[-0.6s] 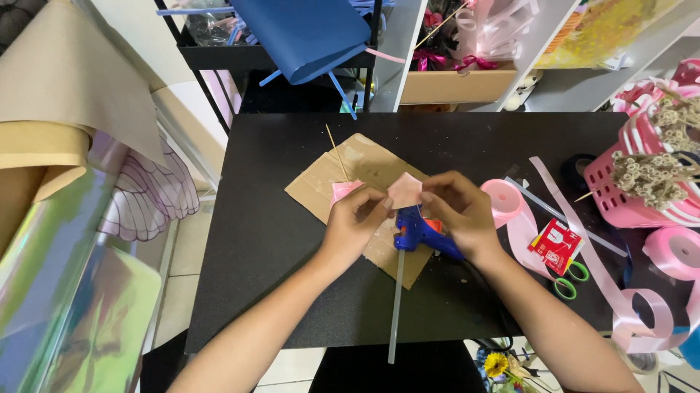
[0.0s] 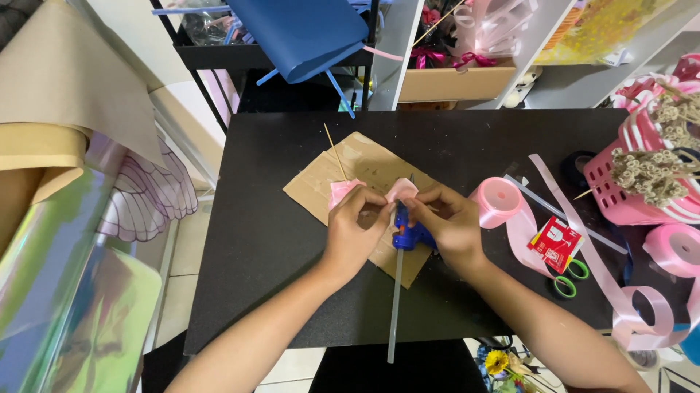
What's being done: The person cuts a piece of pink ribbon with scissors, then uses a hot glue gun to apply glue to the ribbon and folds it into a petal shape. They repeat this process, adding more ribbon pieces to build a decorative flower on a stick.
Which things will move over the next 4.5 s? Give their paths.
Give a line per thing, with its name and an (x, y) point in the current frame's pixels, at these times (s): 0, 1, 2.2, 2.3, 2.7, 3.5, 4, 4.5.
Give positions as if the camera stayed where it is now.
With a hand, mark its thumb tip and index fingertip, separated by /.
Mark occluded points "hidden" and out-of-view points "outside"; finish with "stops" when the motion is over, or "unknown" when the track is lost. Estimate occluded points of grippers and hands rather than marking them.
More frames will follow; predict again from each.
folded pink ribbon petal: (401, 191) (402, 191) (392, 194) (395, 197) (400, 199) (410, 236) (411, 234) (374, 190)
left hand: (392, 206)/(386, 206) (396, 208)/(395, 202) (394, 204)/(394, 196) (399, 207)/(398, 198) (399, 211)/(397, 202) (402, 238)/(414, 227) (401, 236)/(407, 232) (372, 205)/(371, 197)
right hand: (408, 202)/(412, 206) (404, 204)/(402, 203) (400, 219)/(402, 197) (399, 217)/(402, 204) (400, 214)/(403, 211) (408, 251)/(404, 245) (408, 249)/(403, 250) (408, 239)/(424, 209)

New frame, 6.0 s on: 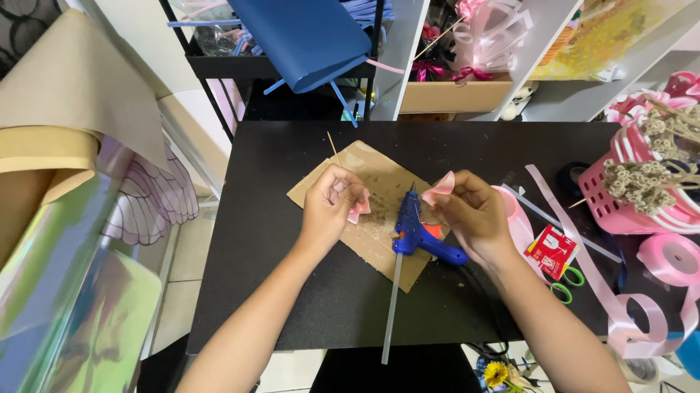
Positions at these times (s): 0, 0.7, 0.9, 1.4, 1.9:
folded pink ribbon petal: (440, 189) (430, 194) (422, 199) (419, 202) (416, 202)
left hand: (364, 183)/(363, 184) (368, 187)/(373, 183) (376, 195)/(377, 187) (388, 206)/(382, 191) (391, 209)/(388, 197)
right hand: (434, 198)/(436, 193) (426, 202)/(428, 198) (419, 206)/(423, 201) (419, 209)/(421, 202) (416, 210)/(418, 204)

